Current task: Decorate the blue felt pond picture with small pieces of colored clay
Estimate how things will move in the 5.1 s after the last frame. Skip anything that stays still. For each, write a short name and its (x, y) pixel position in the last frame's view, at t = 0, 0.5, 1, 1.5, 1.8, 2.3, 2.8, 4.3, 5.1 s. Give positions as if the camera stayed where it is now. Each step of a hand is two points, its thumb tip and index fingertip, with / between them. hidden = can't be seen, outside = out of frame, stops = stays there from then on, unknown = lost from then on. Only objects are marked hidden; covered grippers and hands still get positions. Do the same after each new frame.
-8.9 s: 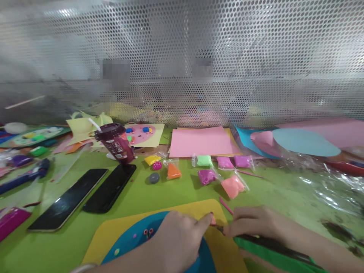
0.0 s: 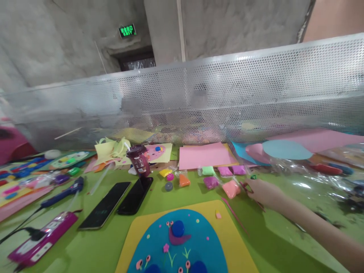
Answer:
green utility knife: (258, 190) (257, 185) (274, 202) stops
bag of light green clay: (208, 171) (208, 171) (196, 172) (181, 173) (180, 192) (186, 192) (187, 195) (188, 192) (191, 194)

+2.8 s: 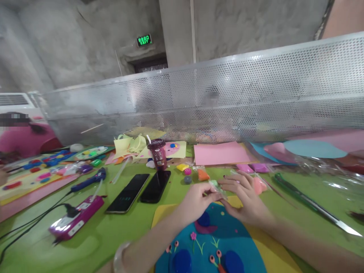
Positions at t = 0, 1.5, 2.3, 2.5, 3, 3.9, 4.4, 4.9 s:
bag of light green clay: (214, 186) (214, 182) (219, 184) (218, 185) (214, 186) (208, 181) (206, 176) (209, 175)
left hand: (223, 193)/(220, 200) (220, 192)/(219, 203) (218, 188)/(220, 196) (218, 191)/(220, 196) (218, 196)/(212, 198) (209, 187)/(207, 186) (205, 183)/(203, 182) (206, 178)/(205, 179)
right hand: (224, 195)/(220, 189) (224, 197)/(221, 195) stops

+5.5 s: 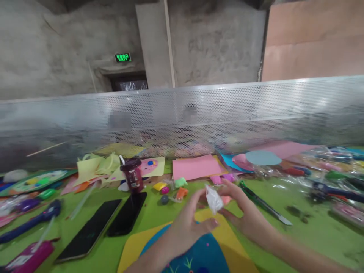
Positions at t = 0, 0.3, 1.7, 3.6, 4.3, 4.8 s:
bag of white clay: (214, 199) (203, 211) (212, 239) (209, 238) (208, 227) (209, 232)
left hand: (217, 213)/(214, 191) (211, 217)/(210, 203) (228, 251)/(217, 229) (211, 246)/(213, 217) (214, 232)/(216, 222) (210, 220)/(209, 233)
right hand: (223, 204)/(219, 182) (217, 218)/(214, 190) (227, 227)/(219, 233) (235, 262)/(218, 262) (220, 225)/(217, 231) (219, 224)/(219, 233)

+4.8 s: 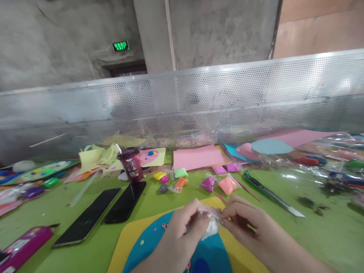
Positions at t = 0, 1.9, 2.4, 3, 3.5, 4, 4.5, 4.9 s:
tiny piece of white clay: hidden (206, 207) (207, 213) (209, 220) (211, 217) (210, 214) (210, 215) hidden
left hand: (211, 212)/(209, 225) (208, 202)/(214, 211) (211, 210)/(216, 212) (214, 216)/(212, 223) (213, 217)/(211, 214) (211, 212)/(215, 216) (211, 211)/(214, 217) (195, 199)/(197, 203)
right hand: (222, 216)/(221, 226) (259, 155)/(257, 162) (209, 216)/(201, 207) (213, 214)/(209, 221) (218, 211)/(212, 216) (217, 214)/(208, 212) (220, 215)/(211, 216) (222, 192)/(218, 195)

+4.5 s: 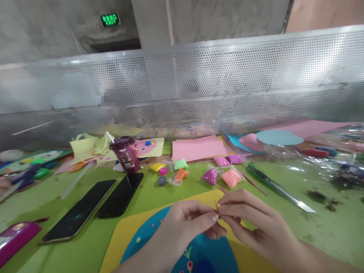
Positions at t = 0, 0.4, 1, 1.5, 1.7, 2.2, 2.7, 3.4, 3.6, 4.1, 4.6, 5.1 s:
thin pink clay strip: (224, 194) (224, 194) (224, 194) (224, 194) (224, 194) (224, 194) (224, 194) (224, 194) (224, 194) (225, 198) (233, 196) (248, 176)
tiny piece of white clay: (217, 215) hidden hidden hidden hidden hidden hidden hidden (230, 214) stops
left hand: (219, 211)/(221, 218) (197, 194)/(199, 197) (201, 213)/(200, 218) (203, 234)/(203, 239) (205, 231)/(204, 236) (204, 233)/(206, 234) (205, 235)/(207, 237) (207, 232)/(207, 234) (206, 233)/(209, 235) (205, 236)/(208, 237) (202, 225)/(219, 222) (218, 253)/(230, 250)
right hand: (229, 216)/(220, 218) (231, 189)/(227, 192) (227, 210)/(230, 215) (233, 211)/(231, 218) (233, 209)/(227, 215) (234, 209)/(231, 217) (246, 218)/(225, 212) (261, 229)/(223, 204) (263, 225)/(229, 212) (241, 203)/(229, 202) (249, 200)/(242, 201) (250, 187)/(235, 180)

